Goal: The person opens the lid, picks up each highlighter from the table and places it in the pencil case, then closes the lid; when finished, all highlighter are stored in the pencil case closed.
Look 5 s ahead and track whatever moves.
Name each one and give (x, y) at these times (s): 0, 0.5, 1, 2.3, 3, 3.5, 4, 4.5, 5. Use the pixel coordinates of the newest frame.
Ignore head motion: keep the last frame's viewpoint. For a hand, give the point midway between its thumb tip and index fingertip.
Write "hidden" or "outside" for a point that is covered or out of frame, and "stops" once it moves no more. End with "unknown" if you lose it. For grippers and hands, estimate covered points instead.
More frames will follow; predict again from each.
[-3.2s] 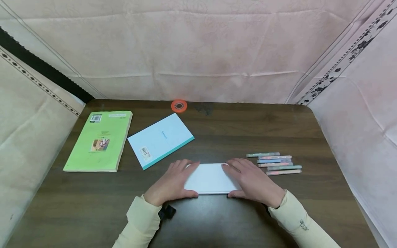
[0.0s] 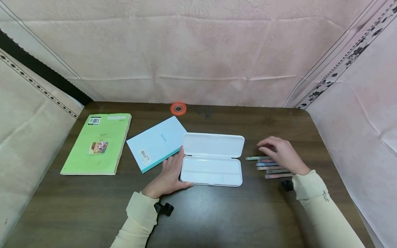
light green highlighter: (261, 158) (263, 157) (263, 153) (215, 170) stops
coral pink highlighter: (267, 161) (267, 161) (267, 161) (267, 161) (267, 161) (276, 161) (274, 159) (270, 156) (233, 164)
right hand: (258, 147) (265, 155) (267, 154) (220, 171) (258, 153) (279, 158) (277, 158) (275, 157) (235, 165)

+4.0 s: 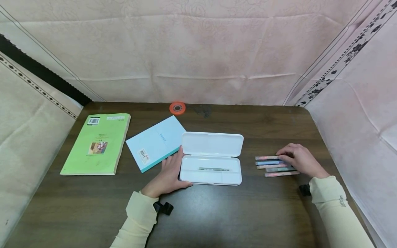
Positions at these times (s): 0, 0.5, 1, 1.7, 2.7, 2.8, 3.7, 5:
coral pink highlighter: (272, 157) (269, 154) (232, 163) (215, 166) stops
blue highlighter: (272, 163) (272, 163) (272, 163) (272, 163) (272, 162) (272, 163) (269, 159) (213, 161)
right hand: (277, 157) (275, 156) (234, 164) (219, 167) (277, 158) (278, 160) (276, 159) (222, 164)

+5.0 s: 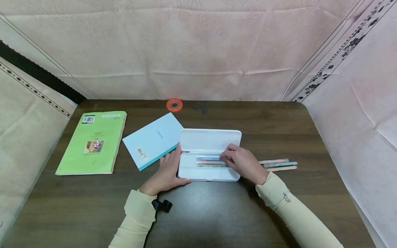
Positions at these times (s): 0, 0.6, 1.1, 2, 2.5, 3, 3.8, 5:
pale peach highlighter: (272, 161) (272, 162) (272, 162) (269, 158) (247, 156) (216, 156) (212, 156) (212, 156)
right hand: (220, 161) (246, 153) (278, 158) (276, 159) (253, 157) (225, 157) (224, 158) (270, 161)

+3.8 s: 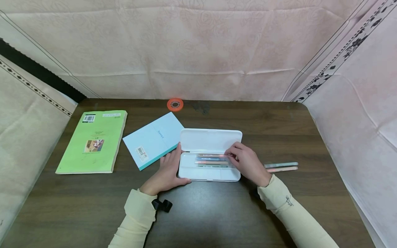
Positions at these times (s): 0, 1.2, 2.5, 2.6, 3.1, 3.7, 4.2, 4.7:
pink highlighter: (281, 169) (281, 169) (275, 171) (271, 169) (229, 169) (202, 176) stops
right hand: (225, 158) (271, 162) (282, 172) (278, 171) (237, 170) (208, 177) (207, 179) (235, 165)

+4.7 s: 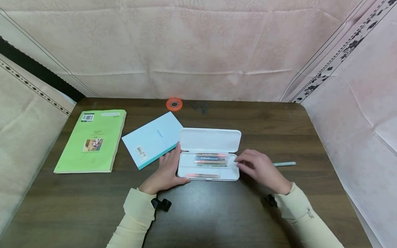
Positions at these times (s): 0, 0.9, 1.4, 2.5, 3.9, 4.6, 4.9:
teal green highlighter: (281, 164) (280, 165) (279, 165) (216, 168) (201, 170) stops
right hand: (234, 165) (281, 165) (280, 166) (219, 169) (203, 170) (207, 171) (208, 172)

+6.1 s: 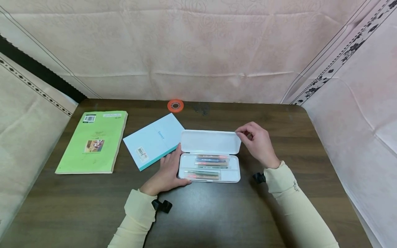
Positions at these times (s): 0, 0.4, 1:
right hand: (235, 134) (236, 146) (232, 176)

